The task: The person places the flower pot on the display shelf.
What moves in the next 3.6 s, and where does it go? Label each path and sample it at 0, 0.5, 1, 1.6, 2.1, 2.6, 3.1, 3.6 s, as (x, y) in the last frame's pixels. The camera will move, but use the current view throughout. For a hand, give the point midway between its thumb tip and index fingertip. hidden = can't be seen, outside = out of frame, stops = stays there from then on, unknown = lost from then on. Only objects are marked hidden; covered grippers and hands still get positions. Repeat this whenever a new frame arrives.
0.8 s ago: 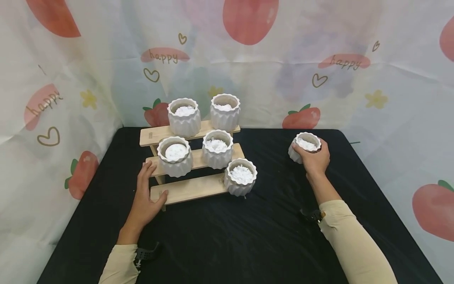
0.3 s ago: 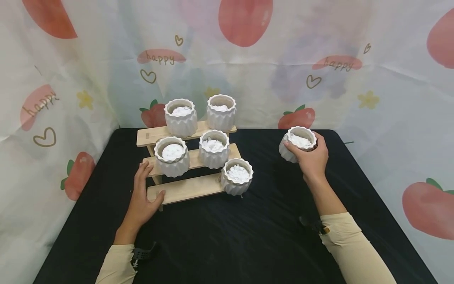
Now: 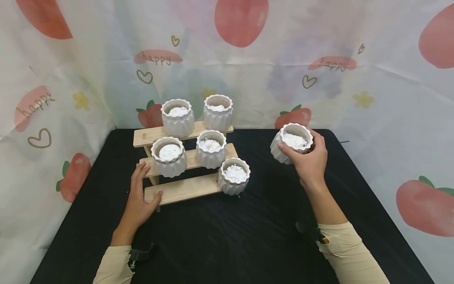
white ribbed ceramic flower pot: (291, 143) (275, 156) (241, 167) (200, 180) (194, 181) stops
right hand: (299, 138) (282, 150) (248, 160) (205, 179) (200, 179) stops

